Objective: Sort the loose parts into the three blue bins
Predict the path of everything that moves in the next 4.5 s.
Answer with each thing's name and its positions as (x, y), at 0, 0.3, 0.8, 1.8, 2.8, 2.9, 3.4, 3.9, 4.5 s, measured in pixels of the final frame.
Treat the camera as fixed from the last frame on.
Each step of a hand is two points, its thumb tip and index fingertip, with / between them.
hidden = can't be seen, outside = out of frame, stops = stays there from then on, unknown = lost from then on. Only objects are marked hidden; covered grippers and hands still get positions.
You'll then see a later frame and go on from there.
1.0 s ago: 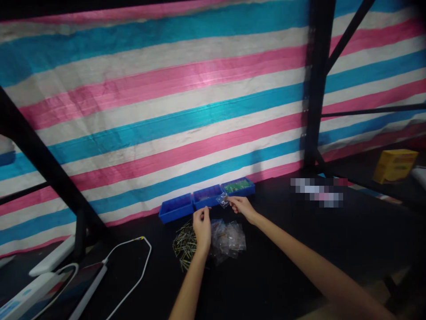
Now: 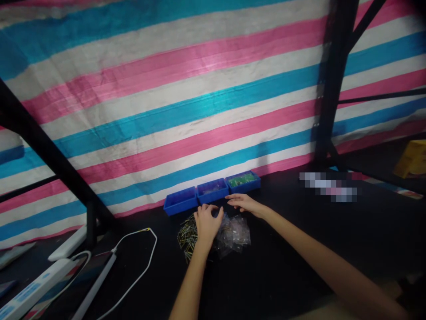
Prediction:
small clear plastic bag: hidden (224, 215) (223, 210) (224, 207) (226, 211) (225, 207) (214, 190) hidden hidden
left hand: (221, 208)/(219, 210) (227, 217)/(220, 216) (220, 208)/(223, 209) (224, 207)/(224, 206) (223, 210)/(224, 209) (221, 209)/(221, 205) (214, 207)/(213, 201) (216, 211)/(218, 211) (226, 216)/(217, 216)
right hand: (229, 203)/(225, 199) (228, 213)/(224, 209) (227, 214)/(223, 208) (227, 209)/(226, 208) (228, 210)/(228, 209) (228, 207)/(227, 206) (216, 188)/(217, 184) (228, 198)/(227, 192) (238, 196)/(234, 192)

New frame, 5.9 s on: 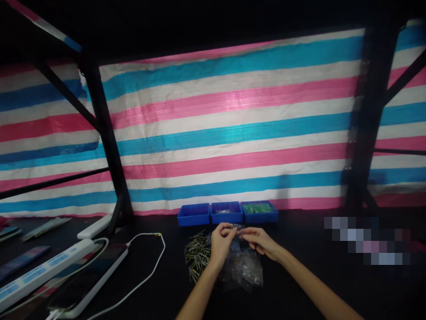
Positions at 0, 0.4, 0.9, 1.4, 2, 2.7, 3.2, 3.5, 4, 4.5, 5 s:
small clear plastic bag: hidden hidden hidden hidden hidden hidden (238, 238) (234, 233) (234, 224) (233, 223) (232, 205)
left hand: (237, 229)/(233, 228) (241, 234)/(240, 232) (239, 234)/(239, 232) (227, 225)/(227, 222) (228, 230)/(229, 232) (239, 242)/(233, 239) (234, 231)/(231, 233) (233, 228)/(230, 231) (235, 228)/(231, 228) (233, 228)/(228, 225) (224, 224)/(221, 219)
right hand: (244, 236)/(240, 233) (245, 235)/(242, 234) (243, 235)/(240, 232) (246, 226)/(245, 230) (241, 222)/(238, 222) (245, 244)/(242, 240) (247, 240)/(241, 239) (240, 236)/(233, 234) (240, 226)/(236, 225) (239, 222)/(237, 222) (234, 202)/(234, 198)

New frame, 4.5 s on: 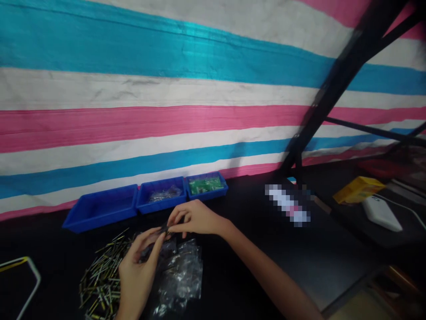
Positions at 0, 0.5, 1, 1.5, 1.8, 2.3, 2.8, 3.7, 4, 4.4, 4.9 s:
small clear plastic bag: (164, 230) (169, 193) hidden hidden hidden hidden hidden hidden hidden hidden hidden
small clear plastic bag: hidden hidden hidden (170, 238) (174, 231) (170, 235) (173, 233) (157, 228) (166, 213) (169, 200) hidden
left hand: (164, 238)/(158, 229) (148, 237)/(145, 226) (155, 238)/(154, 227) (158, 236)/(155, 227) (172, 241)/(171, 240) (166, 240)/(168, 237) (168, 242)/(172, 232) (155, 239)/(159, 225) (158, 241)/(166, 231) (155, 238)/(159, 227) (155, 240)/(154, 246)
right hand: (171, 234)/(169, 227) (171, 189)/(173, 181) (167, 260)/(168, 244) (172, 235)/(174, 234) (175, 228)/(175, 229) (178, 237)/(175, 233) (176, 234)/(175, 230) (157, 232)/(158, 226) (168, 209)/(171, 211) (176, 202)/(176, 198) (169, 243)/(171, 233)

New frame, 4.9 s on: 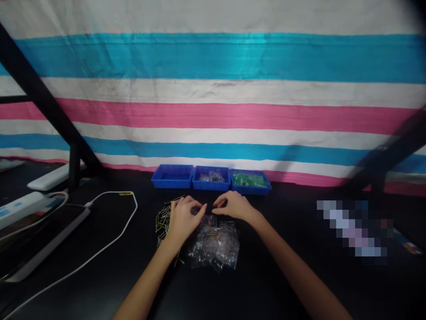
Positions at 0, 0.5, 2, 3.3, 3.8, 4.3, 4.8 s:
small clear plastic bag: hidden (213, 208) (227, 201) (220, 204) (217, 211) (216, 188) hidden
left hand: (206, 206)/(203, 211) (208, 204)/(205, 202) (207, 201)/(210, 200) (215, 207)/(215, 202) (213, 207)/(215, 205) (210, 203)/(212, 199) (211, 205)/(213, 200)
right hand: (215, 213)/(215, 207) (219, 209)/(221, 206) (228, 190)/(227, 196) (225, 204)/(224, 204) (220, 210)/(219, 212) (220, 186)/(220, 190) (225, 187)/(224, 176)

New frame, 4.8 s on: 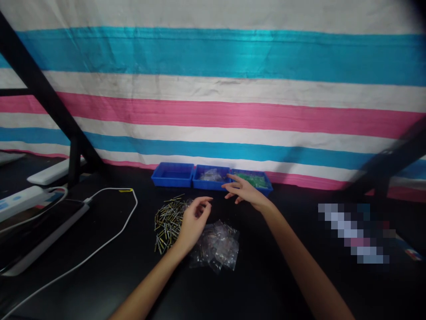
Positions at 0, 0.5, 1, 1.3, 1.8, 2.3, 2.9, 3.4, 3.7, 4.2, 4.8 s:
small clear plastic bag: hidden (209, 228) (213, 200) (211, 197) (211, 201) (210, 193) (210, 177) hidden hidden hidden hidden
small clear plastic bag: hidden hidden (222, 221) (222, 221) (222, 221) (222, 221) (222, 221) (222, 221) (225, 218) (229, 215) (235, 213)
left hand: (211, 205)/(213, 200) (202, 200)/(204, 195) (209, 202)/(208, 194) (209, 204)/(211, 203) (205, 202)/(208, 198) (209, 204)/(212, 204) (197, 197)/(204, 197) (198, 198)/(204, 197) (213, 207)/(217, 208) (222, 220)/(220, 221) (219, 212)/(219, 217)
right hand: (225, 187)/(225, 176) (211, 247)/(207, 223) (217, 207)/(217, 207) (216, 202)/(214, 200) (217, 198)/(215, 199) (218, 190)/(214, 190) (218, 174)/(219, 166) (227, 206)/(229, 199) (224, 223)/(229, 211) (230, 215)/(230, 212) (235, 205)/(233, 206)

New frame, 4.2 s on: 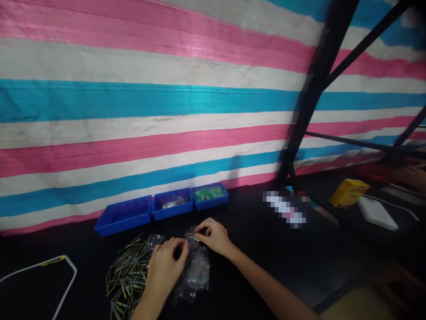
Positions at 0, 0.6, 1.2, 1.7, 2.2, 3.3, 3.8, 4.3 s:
small clear plastic bag: (193, 236) (192, 232) (189, 235) (186, 235) (183, 240) (183, 240) (183, 233) (181, 240)
left hand: (187, 244)/(187, 247) (182, 238)/(184, 242) (185, 239)/(188, 238) (189, 240)/(191, 242) (180, 238)/(182, 237) stops
right hand: (197, 235)/(197, 232) (195, 224)/(196, 226) (196, 226)/(193, 229) (195, 228)/(193, 223) (190, 237)/(187, 234) (188, 238)/(187, 236) (191, 235)/(190, 231) (191, 241)/(188, 242)

